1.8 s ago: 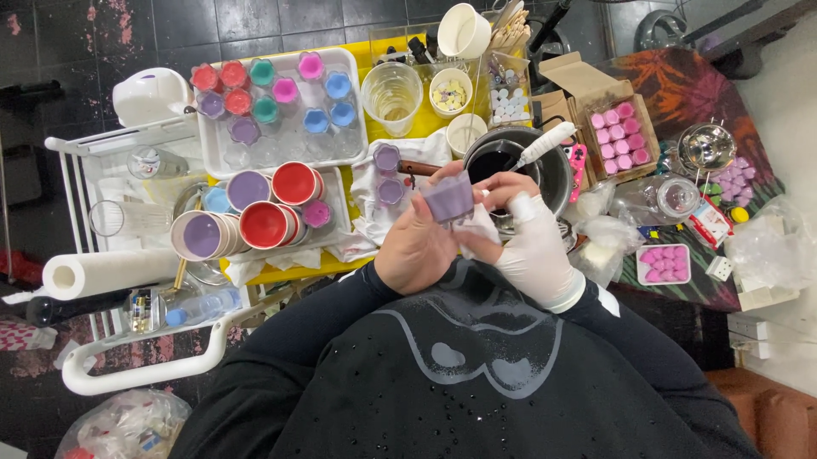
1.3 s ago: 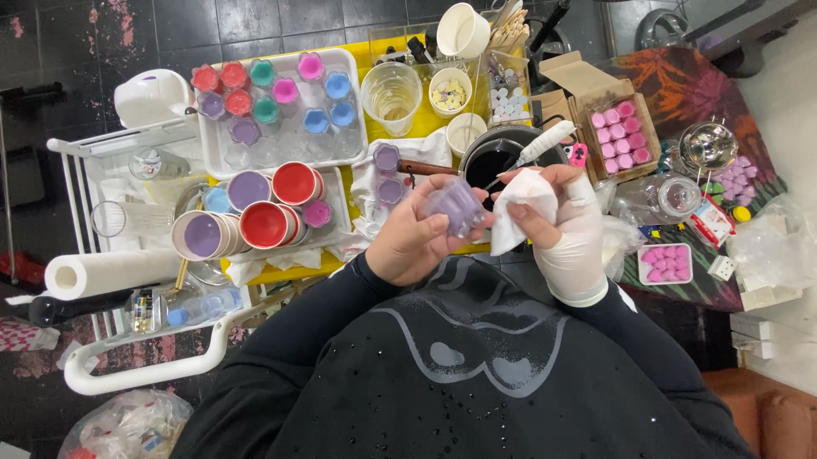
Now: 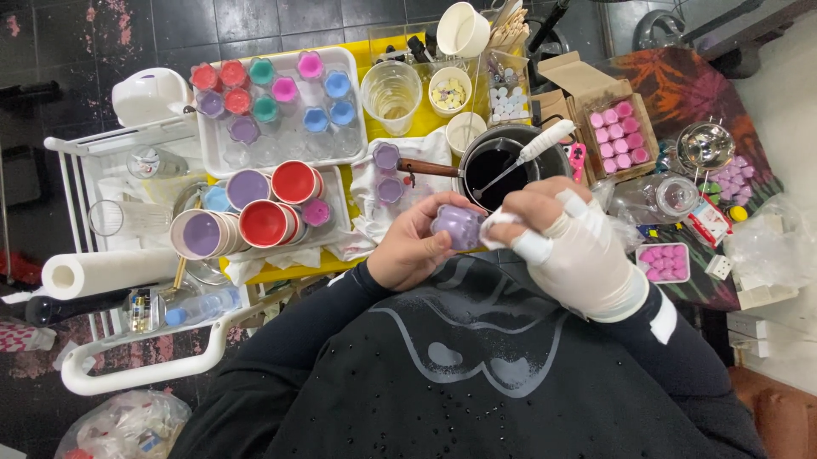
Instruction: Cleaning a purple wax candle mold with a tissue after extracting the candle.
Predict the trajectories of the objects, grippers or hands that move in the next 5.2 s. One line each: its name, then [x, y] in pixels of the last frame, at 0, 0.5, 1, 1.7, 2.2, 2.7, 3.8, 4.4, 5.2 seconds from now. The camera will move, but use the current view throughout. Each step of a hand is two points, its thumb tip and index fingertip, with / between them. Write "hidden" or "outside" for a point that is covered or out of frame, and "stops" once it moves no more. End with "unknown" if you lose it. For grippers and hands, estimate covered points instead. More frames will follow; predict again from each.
purple flower-shaped candle mold: [456, 227] [461, 221] [469, 205] [486, 204] [484, 192] [483, 195] [482, 196] [482, 207] [481, 206]
white tissue: [499, 228] [504, 216] [511, 210] [522, 210] [546, 204] [543, 193] [541, 190] [515, 207] [523, 207]
left hand: [446, 236]/[464, 203] [452, 229]/[467, 197] [460, 204]/[477, 181] [474, 189]/[499, 187] [465, 179]/[489, 169] [463, 188]/[488, 170] [468, 187]/[488, 176] [472, 191]/[493, 191] [467, 195]/[483, 187]
right hand: [507, 237]/[494, 228] [512, 225]/[495, 215] [527, 223]/[503, 204] [522, 222]/[511, 219] [524, 218]/[527, 208] [543, 179]/[538, 171] [539, 172]/[534, 165] [525, 213]/[507, 205] [523, 214]/[513, 204]

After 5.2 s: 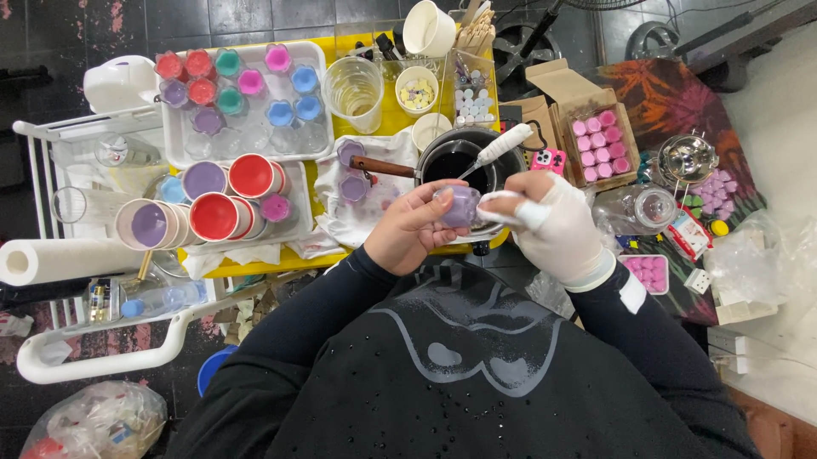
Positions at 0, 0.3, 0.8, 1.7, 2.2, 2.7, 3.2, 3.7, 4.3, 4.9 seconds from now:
purple flower-shaped candle mold: [458, 207] [456, 200] [454, 201] [452, 176] [444, 143] [418, 162] [403, 174] [407, 175] [412, 180] [426, 182]
white tissue: [498, 208] [512, 198] [522, 194] [479, 186] [499, 167] [488, 186] [497, 201] [512, 173] [508, 197] [502, 198]
left hand: [444, 195]/[461, 188] [438, 192]/[458, 178] [436, 197]/[455, 175] [442, 171]/[452, 156] [435, 139]/[442, 119] [408, 157]/[415, 140] [390, 167]/[397, 151] [395, 168]/[404, 153] [401, 173]/[410, 158] [413, 171]/[426, 161]
right hand: [497, 215]/[487, 204] [506, 190]/[503, 178] [523, 205]/[507, 191] [477, 192]/[473, 187] [488, 178]/[492, 160] [489, 191]/[484, 171] [502, 202]/[492, 186] [512, 180]/[507, 163] [499, 186]/[501, 173] [495, 184]/[500, 176]

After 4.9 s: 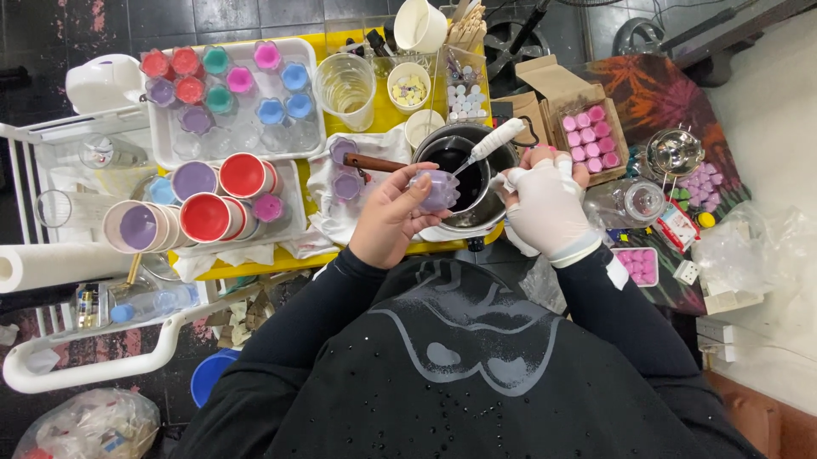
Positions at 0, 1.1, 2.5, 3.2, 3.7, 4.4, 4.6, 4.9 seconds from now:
white tissue: [509, 204] [504, 212] [518, 190] [513, 194] [481, 199] [470, 205] [463, 212] [456, 223]
right hand: [502, 190]/[506, 182] [504, 207]/[491, 197] [500, 175]/[506, 168] [511, 178]/[513, 164] [491, 211]/[483, 183] [467, 205]/[464, 187] [468, 215]/[459, 195] [463, 214]/[459, 200]

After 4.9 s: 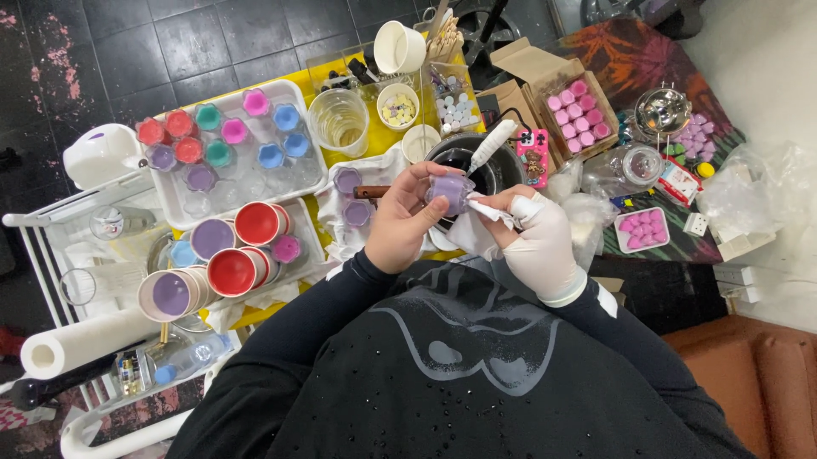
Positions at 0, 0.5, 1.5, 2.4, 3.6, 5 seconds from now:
purple flower-shaped candle mold: [448, 194] [450, 196] [365, 243] [354, 245] [354, 245] hidden
white tissue: [477, 226] [502, 199] [523, 190] [509, 195] [505, 191] [447, 208]
purple flower-shaped candle mold: [200, 179] [200, 179] [200, 179] hidden [196, 151] [427, 259]
left hand: [444, 201]/[444, 175] [436, 199]/[441, 168] [378, 251]/[369, 223] [238, 148]/[205, 153] [244, 155]/[189, 126] [443, 275]/[435, 234]
right hand: [483, 216]/[476, 202] [502, 203]/[501, 186] [520, 186]/[515, 175] [509, 192]/[509, 184] [509, 190]/[508, 180] [465, 257]/[430, 230]

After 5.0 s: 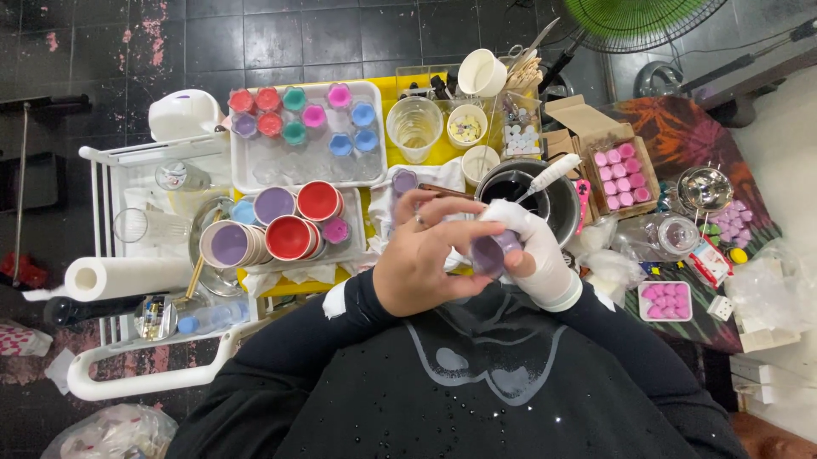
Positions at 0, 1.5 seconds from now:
white tissue: [503, 214] [481, 247]
purple flower-shaped candle mold: [494, 250] [452, 232]
left hand: [488, 276]/[497, 232] [444, 214]/[466, 210]
right hand: [516, 262]/[478, 233] [482, 254]/[478, 225]

